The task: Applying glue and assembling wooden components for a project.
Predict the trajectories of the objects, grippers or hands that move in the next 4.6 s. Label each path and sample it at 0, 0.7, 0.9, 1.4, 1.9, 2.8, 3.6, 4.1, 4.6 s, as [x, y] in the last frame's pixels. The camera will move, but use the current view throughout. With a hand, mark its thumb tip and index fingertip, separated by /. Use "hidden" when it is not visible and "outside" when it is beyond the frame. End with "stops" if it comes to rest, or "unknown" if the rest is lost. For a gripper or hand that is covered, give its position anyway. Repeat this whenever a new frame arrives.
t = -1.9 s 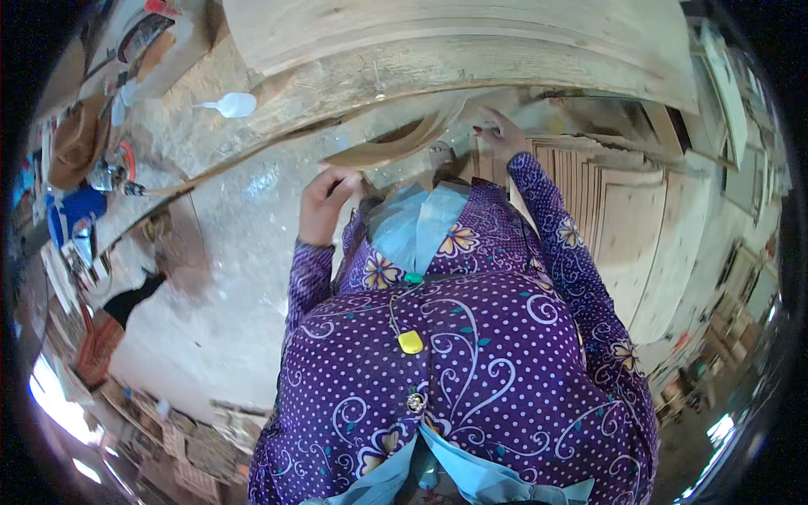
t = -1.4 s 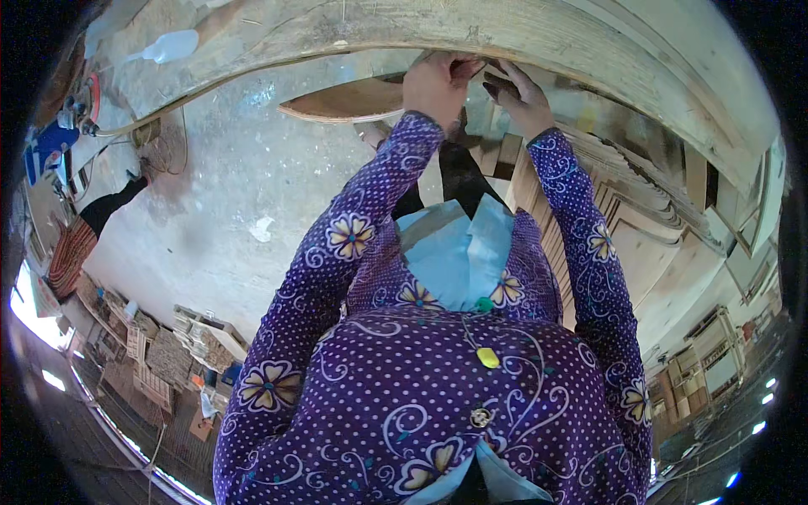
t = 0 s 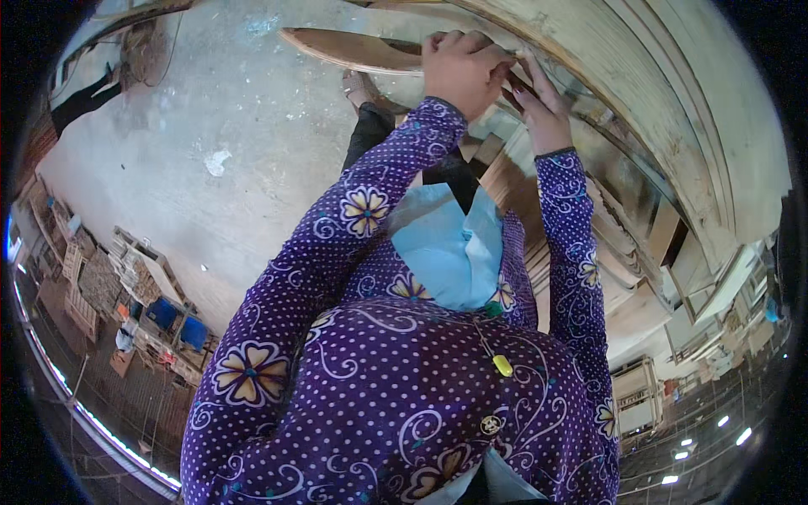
curved plywood panel: [391, 54] [392, 64] [404, 63] [405, 67] [414, 68] [410, 76] stops
left hand: [501, 65]/[506, 60] [484, 78]/[493, 64] [461, 107]/[479, 77] [449, 114]/[470, 68] [453, 117]/[477, 70] [454, 118]/[483, 75] [473, 110]/[507, 67] [456, 107]/[506, 68] [441, 121]/[457, 67]
right hand: [516, 86]/[526, 54] [534, 58]/[528, 47] [525, 53]/[523, 43] [511, 60]/[519, 40] [513, 62]/[520, 49] [508, 67]/[527, 51] [530, 60]/[524, 47] stops

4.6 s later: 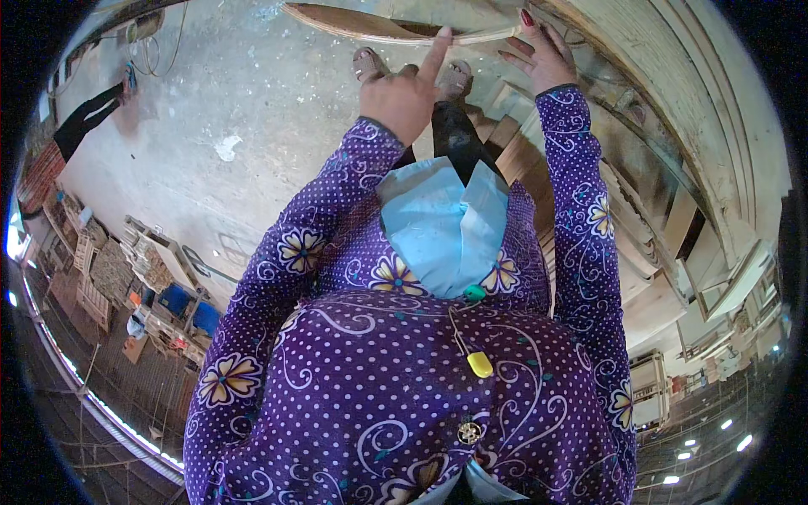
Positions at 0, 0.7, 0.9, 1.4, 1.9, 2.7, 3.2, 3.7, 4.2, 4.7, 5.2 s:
curved plywood panel: [404, 32] [422, 30] [418, 30] [422, 36] [434, 40] [451, 50] [458, 48] [455, 46] [474, 52] [407, 35] [403, 31]
left hand: [442, 89]/[454, 33] [444, 92]/[456, 36] [440, 90]/[451, 36] [441, 92]/[456, 38] [457, 89]/[476, 44] unknown
right hand: [529, 25]/[526, 18] [496, 35]/[541, 20] [483, 35]/[549, 20] [543, 25]/[536, 23] [493, 44]/[546, 33] [555, 69]/[558, 65] [566, 64]/[577, 61] [560, 58]/[572, 54] [559, 59]/[576, 52] [568, 65]/[575, 50] [568, 63]/[582, 59]

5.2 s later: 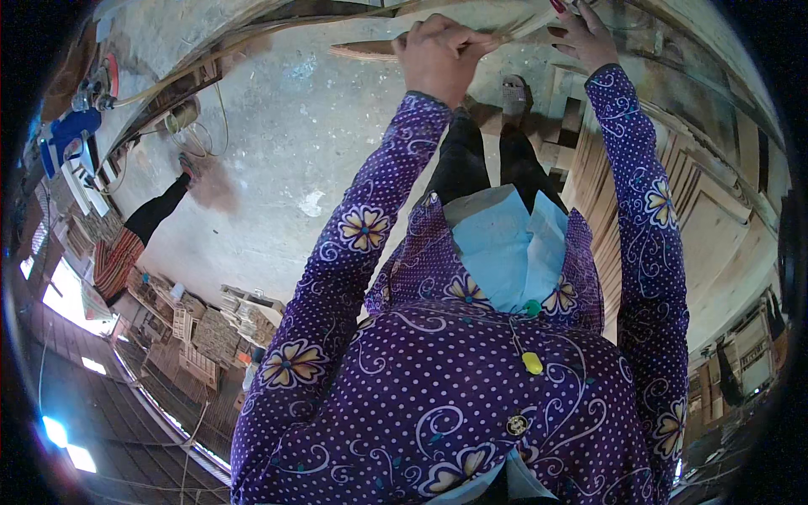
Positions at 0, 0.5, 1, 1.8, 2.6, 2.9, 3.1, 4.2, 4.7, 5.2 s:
curved plywood panel: [391, 50] [487, 41] [477, 42] [488, 43] [498, 42] [442, 46] [429, 49] [419, 57] [423, 54] [426, 53]
left hand: [485, 46]/[479, 41] [469, 54]/[464, 47] [428, 97]/[427, 88] [437, 97]/[436, 87] [495, 56]/[496, 49] [483, 49]/[480, 45] [472, 45]/[472, 39] [448, 71]/[469, 49] [456, 77]/[467, 50] [479, 75]/[490, 34]
right hand: [561, 10]/[575, 1] [585, 19]/[594, 13] [513, 85]/[516, 37] [500, 96]/[492, 53] [554, 77]/[559, 30] [550, 55]/[573, 10] [532, 47]/outside [528, 56]/outside [537, 59]/outside [544, 61]/outside

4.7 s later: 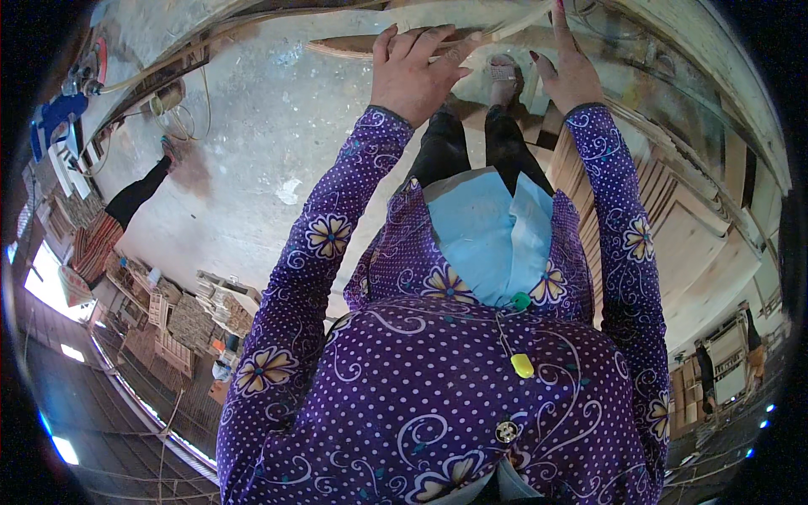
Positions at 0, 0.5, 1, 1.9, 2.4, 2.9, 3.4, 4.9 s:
curved plywood panel: [432, 43] [433, 42] [435, 42] [426, 47] [401, 52] [410, 50] [407, 50] [470, 99]
small white plastic glue bottle: hidden hidden hidden hidden [164, 5] [164, 5] [164, 5] outside
left hand: [462, 69]/[477, 43] [485, 69]/[502, 31] [482, 59]/[506, 27] [473, 69]/[489, 35] [506, 48]/[517, 4] [512, 49]/[517, 1] [512, 36]/outside outside
right hand: [542, 60]/[573, 3] [548, 62]/[576, 5] [545, 59]/[574, 3] [528, 57]/outside [528, 48]/[531, 5] [523, 45]/outside [529, 47]/[527, 1] [570, 174]/[572, 168]

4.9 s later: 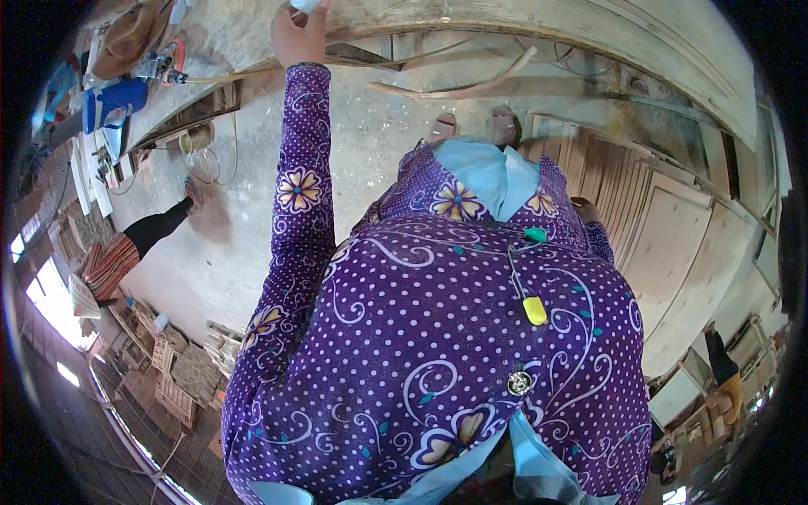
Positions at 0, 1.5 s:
small white plastic glue bottle: [304, 5] [412, 61]
left hand: [324, 8]/outside [427, 59]/[402, 56]
right hand: [567, 201]/[568, 196] [611, 157]/[611, 139]

